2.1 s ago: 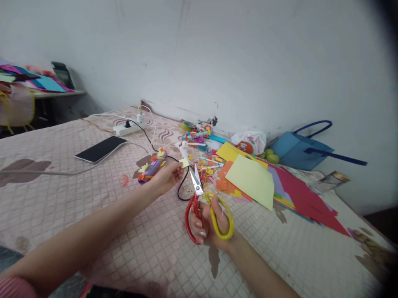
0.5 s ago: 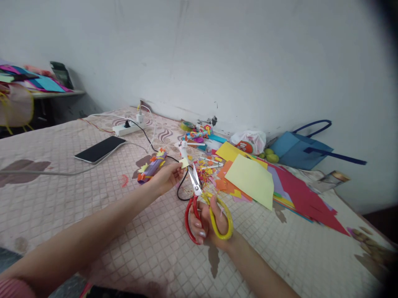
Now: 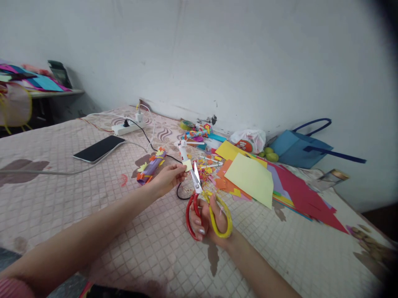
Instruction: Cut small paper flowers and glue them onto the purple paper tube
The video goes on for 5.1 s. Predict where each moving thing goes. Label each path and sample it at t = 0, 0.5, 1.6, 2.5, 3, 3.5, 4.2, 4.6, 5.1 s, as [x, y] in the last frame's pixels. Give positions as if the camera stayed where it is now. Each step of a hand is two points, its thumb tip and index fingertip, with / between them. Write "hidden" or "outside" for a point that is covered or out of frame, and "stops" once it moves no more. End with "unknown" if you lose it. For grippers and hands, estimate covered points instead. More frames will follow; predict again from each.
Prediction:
red and yellow scissors: [200, 195] [202, 196] [203, 195] [205, 195] [242, 176] [247, 181] stops
small pale yellow paper piece: [187, 166] [187, 165] [190, 168] [191, 169] [195, 178] [200, 198] [201, 190] [203, 194] [202, 193]
left hand: [187, 169]/[185, 169] [187, 169]/[185, 169] [190, 171]/[186, 172] [191, 171]/[185, 172] [195, 179]/[189, 180] [204, 196]/[198, 197] [201, 192]/[200, 193] [201, 194]/[203, 190] [203, 195]/[202, 194]
right hand: [213, 193]/[194, 209] [210, 195]/[196, 210] [212, 193]/[197, 210] [216, 193]/[201, 211] [240, 182]/[245, 180] [204, 193]/[203, 197] [216, 188]/[213, 192] [208, 194]/[209, 192] [206, 197]/[205, 193]

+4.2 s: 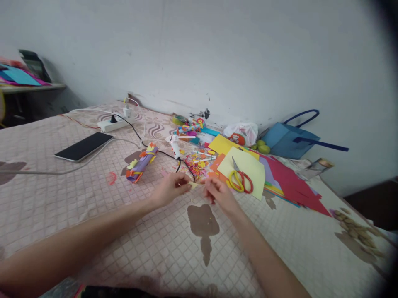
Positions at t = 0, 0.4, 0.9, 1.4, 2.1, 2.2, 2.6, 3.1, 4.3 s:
right hand: [207, 182]/[206, 185] [200, 187]/[201, 186] [198, 190]/[197, 187] [197, 186]/[199, 188] [197, 186]/[197, 189] [197, 187]/[197, 188] [198, 186]/[196, 190] stops

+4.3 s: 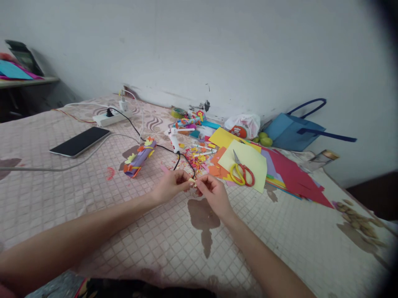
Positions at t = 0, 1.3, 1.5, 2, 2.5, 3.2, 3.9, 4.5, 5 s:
small pale yellow paper piece: [192, 181] [191, 182] [191, 183] [194, 182] [193, 183] [191, 185] [200, 182] [216, 181] [197, 183]
small pale yellow paper scrap: hidden hidden hidden hidden hidden hidden [194, 189] [186, 201] [186, 201]
left hand: [196, 183]/[191, 186] [198, 190]/[190, 192] [197, 190]/[190, 192] [197, 184]/[190, 190] [196, 185]/[189, 190] [197, 192]/[189, 194] [196, 184]/[187, 190] [190, 189]/[189, 185] [197, 190]/[195, 182]
right hand: [198, 181]/[198, 186] [197, 183]/[197, 189] [197, 184]/[197, 190] [201, 178]/[197, 186] [198, 182]/[197, 189] [196, 184]/[197, 191] [204, 179]/[203, 186] [218, 183]/[222, 183] [202, 185]/[196, 186]

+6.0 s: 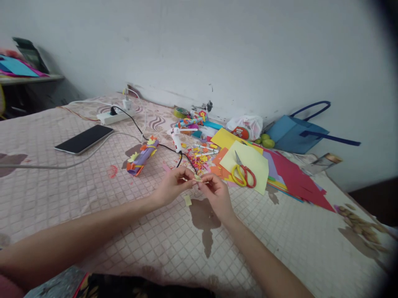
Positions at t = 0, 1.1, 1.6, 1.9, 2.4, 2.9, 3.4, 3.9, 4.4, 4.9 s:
small pale yellow paper piece: [198, 178] [196, 180] [195, 180] [195, 182] [196, 183] [196, 185] [197, 186] [197, 181] [197, 180] [195, 186]
left hand: [199, 183]/[195, 182] [199, 183]/[193, 184] [199, 183]/[192, 186] [200, 184]/[193, 187] [199, 184]/[192, 187] [199, 182]/[193, 189] [199, 184]/[195, 192] [196, 180]/[190, 188] [195, 178]/[191, 185] [197, 185]/[190, 189]
right hand: [200, 184]/[201, 184] [199, 184]/[202, 180] [199, 183]/[199, 186] [201, 182]/[199, 186] [205, 179]/[200, 188] [199, 184]/[200, 188] [200, 184]/[202, 190] [198, 184]/[199, 191] [201, 181]/[202, 189] [199, 184]/[200, 193]

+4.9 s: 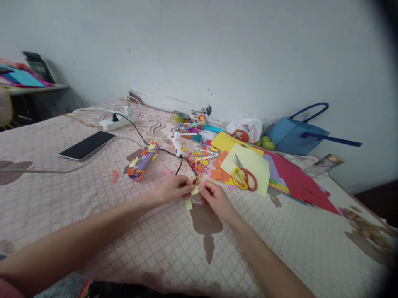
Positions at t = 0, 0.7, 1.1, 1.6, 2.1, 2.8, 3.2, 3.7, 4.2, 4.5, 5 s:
red and yellow scissors: [241, 171] [241, 170] [248, 161] [212, 177] [215, 178] [210, 180] [211, 181] [200, 190] stops
small pale yellow paper piece: [195, 190] [192, 177] [193, 179] [196, 187] [198, 187] [194, 191] [191, 175] [183, 163] stops
left hand: [198, 188]/[191, 193] [195, 178]/[189, 183] [195, 179]/[189, 183] [198, 187]/[192, 191] [199, 193]/[194, 194] [199, 187]/[192, 192] [194, 174]/[188, 178] [186, 163]/[181, 166] stops
right hand: [199, 188]/[201, 197] [239, 174]/[248, 174] [244, 168]/[253, 166] [199, 186]/[206, 186] [201, 185]/[210, 185] [199, 187]/[205, 186] [205, 185]/[205, 191] [195, 198]/[201, 203] stops

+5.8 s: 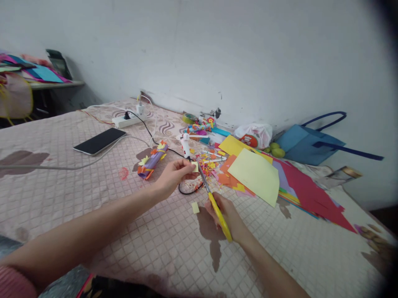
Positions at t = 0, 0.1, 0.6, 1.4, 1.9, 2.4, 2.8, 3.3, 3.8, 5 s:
right hand: [204, 203]/[210, 209] [204, 203]/[211, 209] [204, 203]/[211, 209] [204, 203]/[209, 208] [203, 201]/[210, 209] [209, 200]/[211, 211] [209, 198]/[213, 210] [211, 196]/[213, 207] [204, 201]/[210, 209] [202, 201]/[210, 209]

